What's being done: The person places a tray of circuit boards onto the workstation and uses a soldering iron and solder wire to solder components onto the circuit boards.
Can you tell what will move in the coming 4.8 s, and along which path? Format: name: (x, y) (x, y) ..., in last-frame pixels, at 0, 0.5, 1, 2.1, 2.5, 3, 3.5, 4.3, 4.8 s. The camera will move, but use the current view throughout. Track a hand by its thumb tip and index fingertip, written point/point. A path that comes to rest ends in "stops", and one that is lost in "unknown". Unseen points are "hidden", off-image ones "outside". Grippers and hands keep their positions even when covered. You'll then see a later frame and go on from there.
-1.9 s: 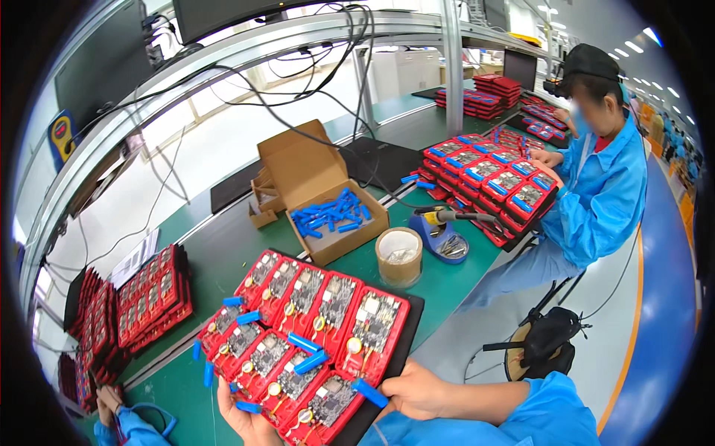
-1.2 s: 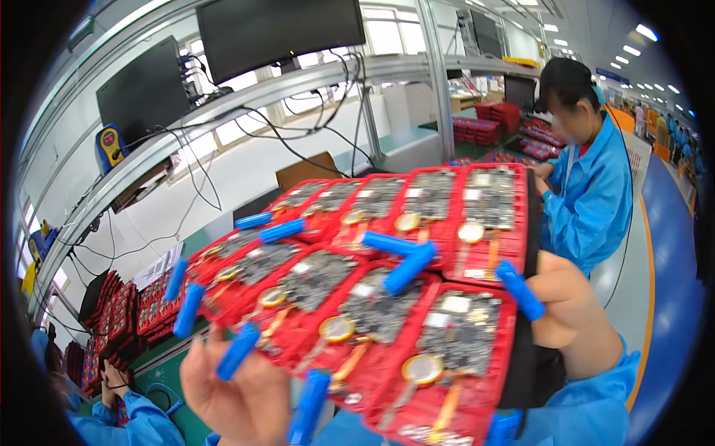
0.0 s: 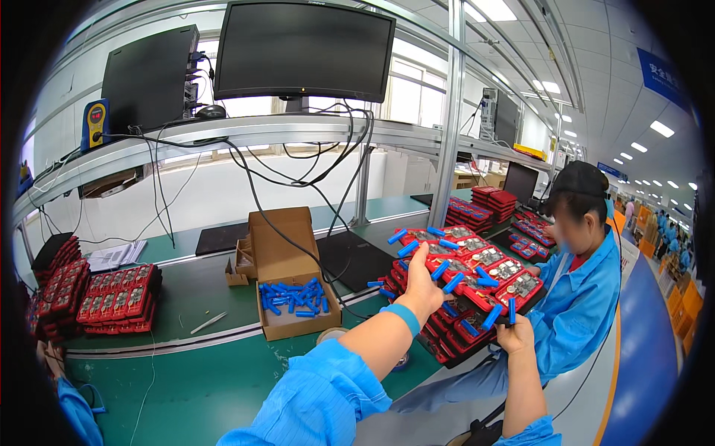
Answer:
red tray of circuit boards with blue batteries: (467, 271) (453, 282) (300, 296) stops
left hand: (422, 241)/(444, 248) (427, 330)/(437, 325) (188, 436)/(173, 416) (148, 444)/(123, 431) (162, 396)/(150, 382) (174, 363)/(176, 360) (176, 358)/(173, 348) (173, 358)/(165, 349) (150, 358)/(134, 349)
right hand: (507, 311)/(503, 304) (516, 317)/(514, 312) (379, 417)/(385, 407) (220, 318)/(219, 316) (209, 315)/(203, 308) (184, 334)/(186, 321) (200, 321)/(200, 321) (219, 306)/(220, 306) (190, 302)/(185, 295)

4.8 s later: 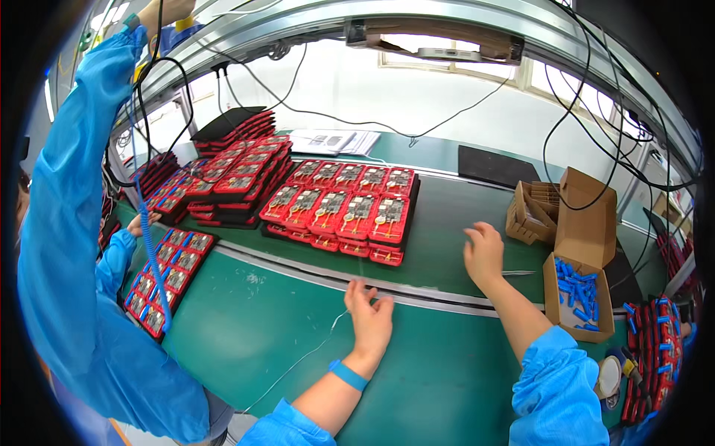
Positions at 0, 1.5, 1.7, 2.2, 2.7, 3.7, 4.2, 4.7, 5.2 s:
red tray of circuit boards: (341, 197) (365, 233) (352, 247) (445, 336) (487, 401) (479, 391) (471, 396) (474, 386) (474, 386)
left hand: (388, 300)/(364, 279) (305, 253)/(322, 236) (282, 254)/(306, 238) (328, 272)/(361, 260) (437, 331)/(448, 310) (409, 316)/(424, 303) (409, 316)/(414, 299) (389, 313)/(393, 302) (412, 326)/(413, 311)
right hand: (471, 245)/(468, 234) (428, 252)/(411, 237) (393, 287)/(380, 274) (453, 422)/(447, 402) outside outside outside outside outside

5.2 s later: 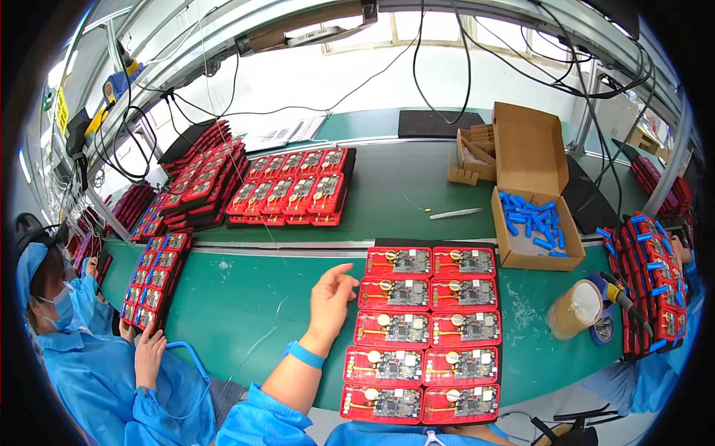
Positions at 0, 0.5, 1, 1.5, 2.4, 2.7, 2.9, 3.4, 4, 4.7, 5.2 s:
thin silver solder wire: (263, 338) (263, 338) (263, 338) (263, 338) (263, 338) (263, 338) (263, 338) (281, 318) (198, 374) hidden hidden
left hand: (351, 276)/(351, 263) (266, 299)/(266, 276) (266, 309)/(247, 296) (272, 312)/(254, 311) (287, 313)/(272, 323) (271, 307)/(260, 318) (298, 314)/(273, 298) (284, 304)/(288, 303) (217, 387)/(233, 390) (192, 419)/(203, 421) (248, 445)/outside
right hand: outside (453, 431)/(452, 430) (452, 427)/(452, 426) (463, 429)/(462, 427) (445, 411)/(442, 408) (428, 401)/(425, 398) (416, 395)/(412, 392) (434, 396)/(430, 391) (456, 439)/(452, 432) outside outside

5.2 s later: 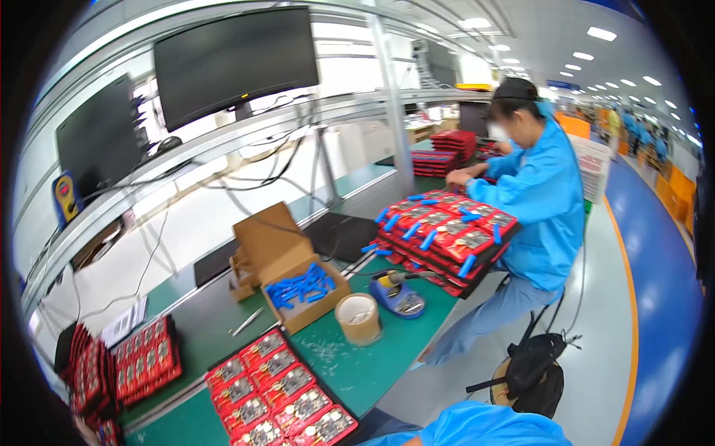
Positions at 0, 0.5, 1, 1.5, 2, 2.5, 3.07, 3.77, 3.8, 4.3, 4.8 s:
thin silver solder wire: hidden hidden hidden outside outside outside outside (211, 442) (210, 442) (208, 427) hidden
right hand: outside outside (423, 397)/(427, 394) outside (327, 435)/(325, 432) (359, 395)/(357, 386) (356, 443)/(333, 403) (335, 434)/(319, 401) (328, 436)/(310, 404) outside (415, 285)/(420, 283)

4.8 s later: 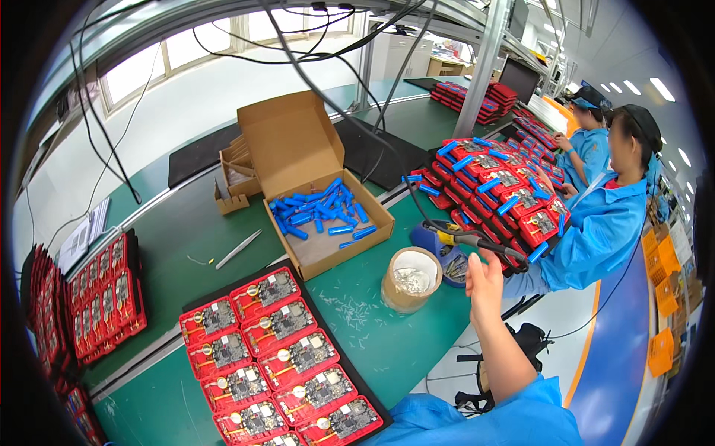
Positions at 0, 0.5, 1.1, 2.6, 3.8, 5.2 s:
soldering iron: (483, 242) (477, 235) (516, 242) (337, 395) outside outside
right hand: (473, 256)/(472, 251) (463, 236)/(463, 232) (519, 232)/(517, 235) (353, 390)/(348, 365) outside/(299, 443) outside/(304, 445)

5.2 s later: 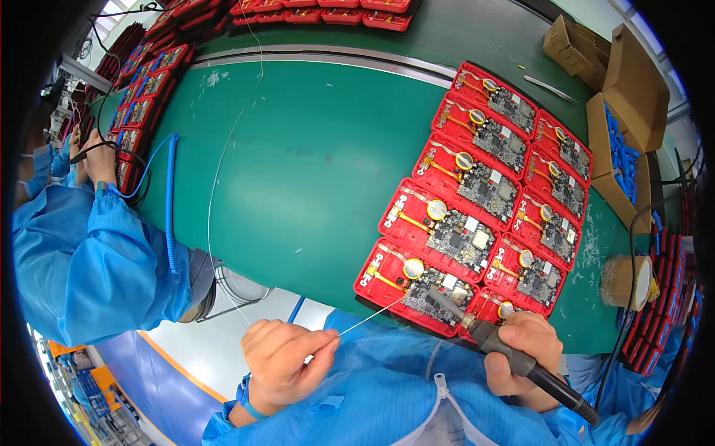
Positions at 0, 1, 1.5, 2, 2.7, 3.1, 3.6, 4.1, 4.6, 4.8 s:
thin silver solder wire: (346, 330) (354, 323) (337, 323) (337, 285) (374, 273) (378, 271) (385, 269) (367, 270) (375, 276) (374, 276)
soldering iron: (505, 350) (491, 349) (505, 349) (558, 303) (532, 285) (528, 285) (522, 286) (536, 287) (527, 284) (523, 284)
left hand: (329, 340)/(328, 336) (336, 332)/(336, 331) (321, 333)/(319, 329) (322, 295)/(325, 282) (353, 287)/(359, 278) (357, 287)/(364, 274) (367, 280)/(372, 269) (347, 283)/(352, 267) (357, 290)/(360, 281) (356, 289)/(361, 282)
right hand: (473, 359)/(502, 331) (459, 356)/(486, 328) (471, 360)/(502, 330) (535, 314)/(567, 288) (498, 288)/(528, 259) unknown

